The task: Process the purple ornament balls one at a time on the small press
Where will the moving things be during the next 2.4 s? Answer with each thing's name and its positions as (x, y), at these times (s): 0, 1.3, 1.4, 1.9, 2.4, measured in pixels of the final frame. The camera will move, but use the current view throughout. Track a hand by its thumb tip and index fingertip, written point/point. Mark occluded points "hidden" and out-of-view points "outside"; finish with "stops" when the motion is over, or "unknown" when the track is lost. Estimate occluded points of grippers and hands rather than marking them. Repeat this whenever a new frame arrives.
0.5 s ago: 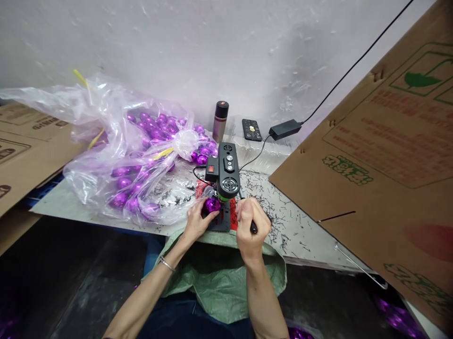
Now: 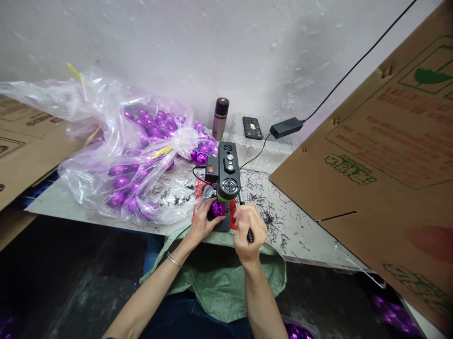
shiny purple ornament ball: (218, 208) (218, 209) (218, 209) (218, 207) (216, 258)
black press lever handle: (248, 230) (240, 233) (240, 233) (251, 229) (251, 216)
left hand: (223, 215)/(216, 199) (221, 213)/(216, 200) (221, 213)/(216, 200) (223, 214)/(216, 199) (218, 267)/(218, 247)
right hand: (241, 214)/(234, 229) (239, 226)/(229, 232) (239, 227)/(229, 233) (243, 214)/(234, 226) (234, 225)/(243, 212)

